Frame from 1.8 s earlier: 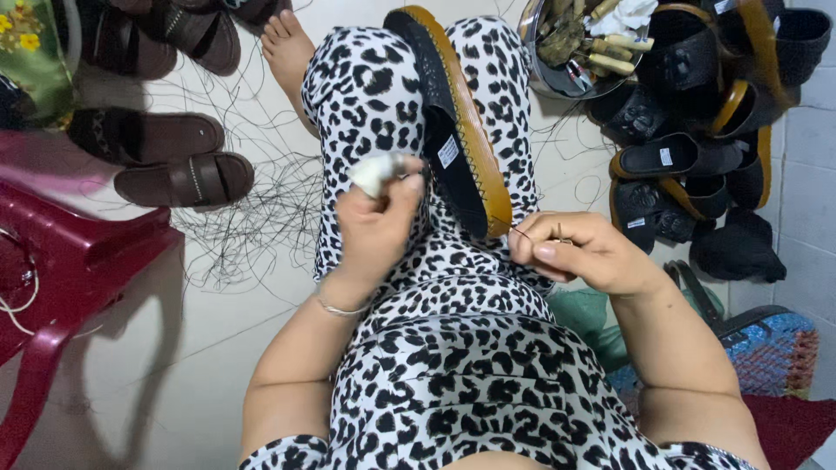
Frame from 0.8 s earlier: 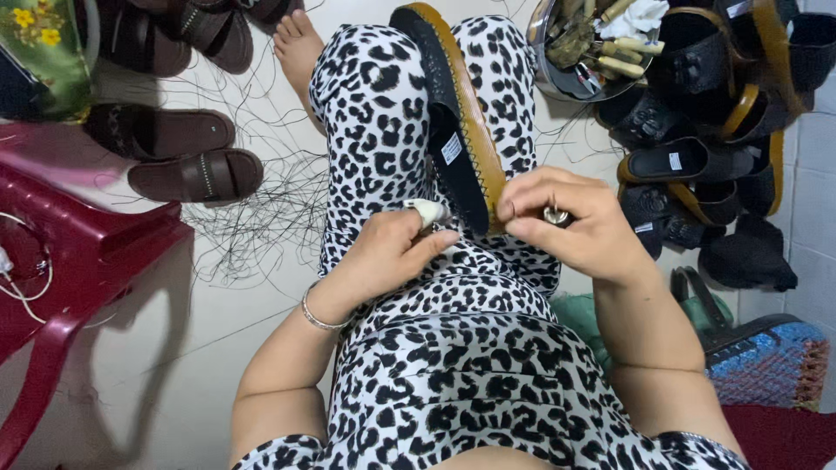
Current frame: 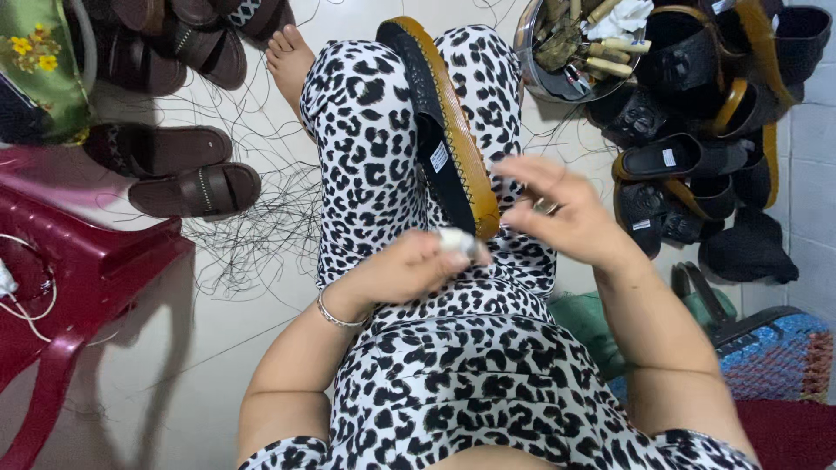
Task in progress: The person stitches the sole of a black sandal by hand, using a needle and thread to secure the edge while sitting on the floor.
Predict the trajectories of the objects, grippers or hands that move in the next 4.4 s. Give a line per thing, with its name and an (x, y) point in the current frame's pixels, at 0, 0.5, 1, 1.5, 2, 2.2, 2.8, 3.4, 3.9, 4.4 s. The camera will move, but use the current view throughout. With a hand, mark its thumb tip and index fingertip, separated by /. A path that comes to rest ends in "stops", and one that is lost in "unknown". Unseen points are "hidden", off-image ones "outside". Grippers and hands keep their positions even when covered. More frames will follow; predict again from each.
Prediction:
wooden-handled stitching awl: (545, 206) (546, 214) (548, 225) (513, 217) (541, 211) (539, 215) (498, 208) (523, 213) (543, 217) (538, 238)
black stitching thread: (491, 226) (484, 237) (508, 228) (390, 213) (411, 215) (421, 216) (457, 220) (479, 219) (500, 217) (480, 235)
left hand: (467, 255)/(484, 262) (292, 153)/(335, 131) (489, 244)/(485, 225) (265, 176)/(237, 165) (494, 241)/(465, 165) (500, 235)/(472, 164) (459, 234)/(452, 223) (462, 219)/(465, 202) (404, 182)/(405, 157) (432, 221)/(429, 181)
right hand: (504, 214)/(499, 172) (557, 225)/(527, 267) (509, 226)/(504, 227) (532, 237)/(498, 204) (548, 236)/(504, 209) (569, 234)/(507, 203) (503, 217)/(498, 198) (587, 238)/(543, 209) (502, 225)/(501, 220) (494, 245)/(483, 248)

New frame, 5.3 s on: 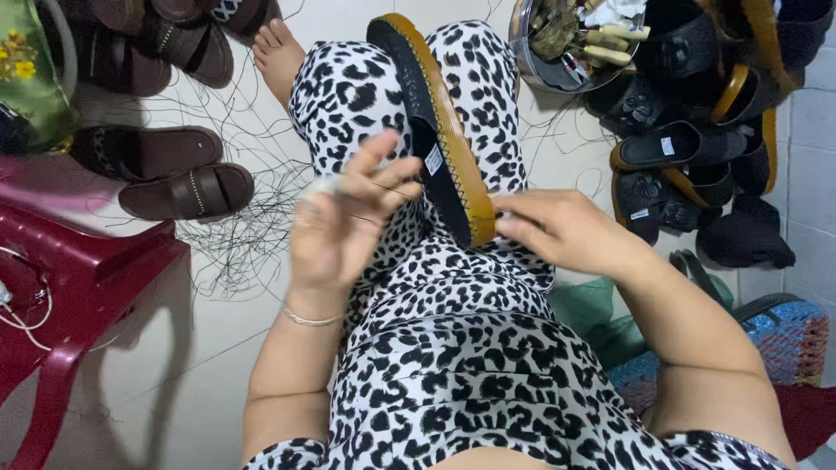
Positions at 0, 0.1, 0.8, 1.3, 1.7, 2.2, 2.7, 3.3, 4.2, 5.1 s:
wooden-handled stitching awl: hidden hidden (532, 221) (501, 208) (528, 206) (497, 207) (501, 207) (530, 206) (543, 194) (554, 211)
black stitching thread: (379, 185) (322, 201) (481, 213) (387, 206) (465, 217) (461, 214) (457, 212) (474, 212) (504, 192) (518, 197)
left hand: (320, 190)/(369, 181) (255, 168)/(300, 152) (455, 240)/(462, 206) (300, 168)/(264, 153) (491, 241)/(454, 162) (476, 233)/(451, 180) (453, 225)/(457, 197) (467, 207)/(458, 168) (499, 231)/(462, 152) (503, 237)/(472, 172)
right hand: (501, 219)/(485, 196) (511, 231)/(496, 233) (479, 217)/(468, 196) (519, 219)/(496, 201) (563, 224)/(492, 199) (492, 214)/(487, 195) (495, 216)/(484, 193) (550, 211)/(505, 194) (530, 199)/(506, 166) (544, 190)/(538, 217)

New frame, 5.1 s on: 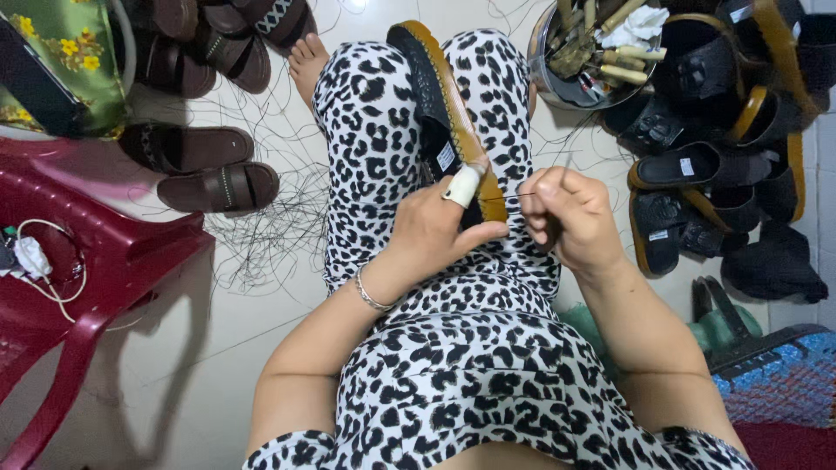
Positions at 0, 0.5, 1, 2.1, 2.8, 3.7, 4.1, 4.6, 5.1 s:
black sandal with tan sole: (451, 125) (445, 141) (437, 141) (419, 146) (425, 140) (426, 144) (426, 147) stops
wooden-handled stitching awl: (556, 209) hidden hidden (455, 253) (450, 246) (465, 238) (476, 243) (484, 243) (503, 249)
black stitching thread: (522, 195) (610, 240) (574, 234) hidden hidden hidden hidden hidden hidden
left hand: (507, 233)/(480, 170) (477, 250)/(461, 256) (257, 205)/(265, 205) (449, 266)/(405, 271) (459, 264)/(416, 264) (457, 270)/(417, 266) (403, 263)/(414, 271) (417, 253)/(422, 229) (434, 259)/(432, 234)
right hand: (547, 187)/(541, 215) (820, 271)/(821, 291) unknown

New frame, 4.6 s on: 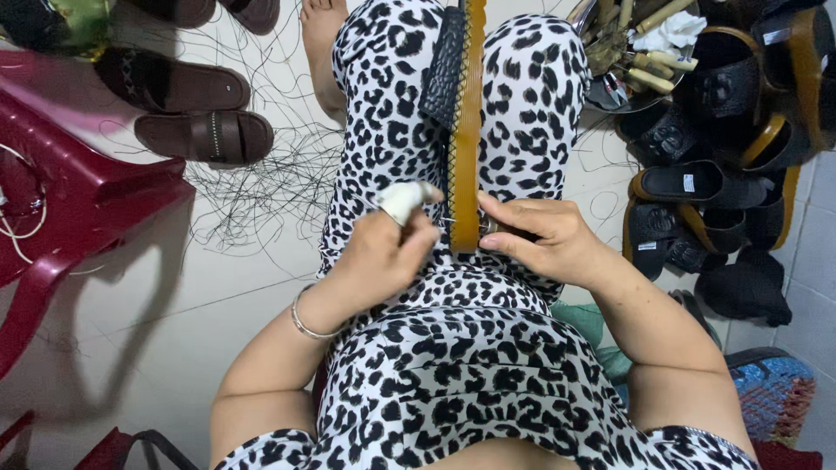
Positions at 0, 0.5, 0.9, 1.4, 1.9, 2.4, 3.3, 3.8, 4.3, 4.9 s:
black sandal with tan sole: (460, 120) (460, 122) (458, 111) (457, 111) (461, 105) (466, 100) (473, 108) (464, 74) (457, 63) (467, 73)
wooden-handled stitching awl: (507, 230) (522, 239) hidden hidden hidden hidden hidden hidden hidden hidden
black stitching thread: hidden hidden hidden (525, 196) hidden hidden (525, 248) hidden hidden hidden
left hand: (435, 231)/(444, 206) (452, 240)/(454, 213) (472, 241)/(452, 174) (475, 247)/(439, 176) (471, 235)/(445, 161) (488, 225)/(452, 147) (488, 232)/(464, 144) (504, 193)/(487, 206) (512, 213)/(504, 194) (552, 204)/(523, 206)
right hand: (485, 237)/(479, 199) (514, 241)/(489, 207) (514, 256)/(498, 203) (521, 209)/(501, 207) outside/(802, 346) (586, 203)/(594, 176) (545, 255)/(535, 295) (694, 205)/(699, 198) (643, 90)/(633, 91) (628, 96)/(630, 97)

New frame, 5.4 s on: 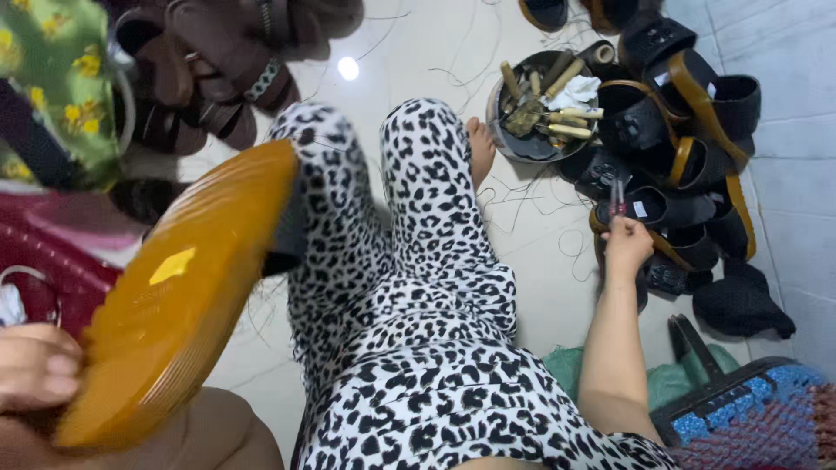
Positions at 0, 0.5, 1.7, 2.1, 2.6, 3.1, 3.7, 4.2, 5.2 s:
black sandal with tan sole: (183, 287) (338, 264) (387, 256) (390, 256) (396, 265) (387, 244) (402, 240) (388, 255) (403, 215)
wooden-handled stitching awl: hidden (554, 249) (539, 270) (536, 280) (531, 293) (358, 264) (343, 261) (433, 233) (519, 275)
red-handled thread snips: (617, 202) (546, 229) (521, 249) (515, 257) (436, 254) (344, 251) (331, 246) (405, 216) (514, 217)
black stitching thread: hidden hidden (478, 242) (424, 244) (360, 246) (302, 248) (308, 238) hidden hidden
left hand: (147, 327)/(152, 328) (407, 196)/(412, 207) (454, 198)/(464, 209) (489, 234)/(492, 245) (292, 226)/(284, 224) (296, 235)/(296, 234) (302, 232)/(306, 231) (160, 215)/(157, 217) (317, 225)/(294, 192)
right hand: (615, 216)/(616, 215) (573, 205)/(572, 207) (512, 255)/(518, 232) (499, 253)/(507, 243) (522, 249)/(513, 229) (347, 260)/(348, 240) (339, 250)/(342, 242) (395, 232)/(397, 216) (500, 229)/(503, 215)

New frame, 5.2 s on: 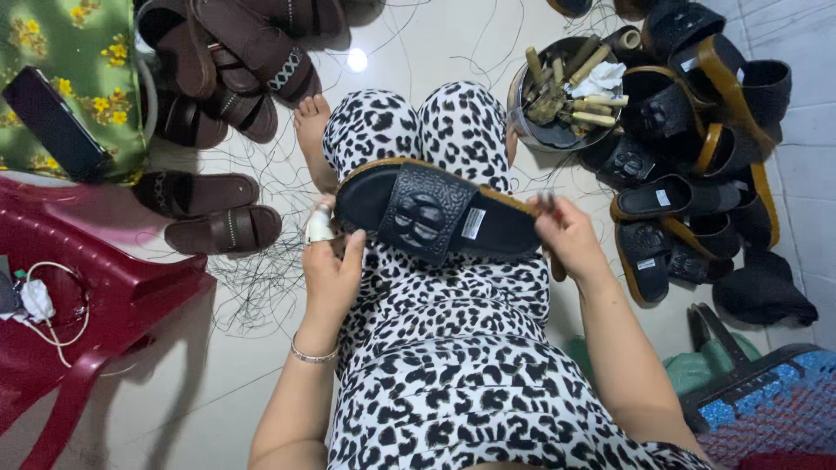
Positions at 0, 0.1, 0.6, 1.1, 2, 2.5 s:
wooden-handled stitching awl: (556, 264) (557, 261) outside (522, 207) (564, 149) hidden
red-handled thread snips: (546, 205) (541, 223) outside (522, 188) (569, 114) hidden
left hand: (357, 231)/(331, 199) (355, 231)/(329, 198) (410, 231)/(417, 216) (395, 216)/(407, 214) stops
right hand: (533, 218)/(535, 204) (519, 239)/(525, 208) outside (524, 178)/(525, 182) (565, 116)/(571, 111) (568, 113)/(566, 112)

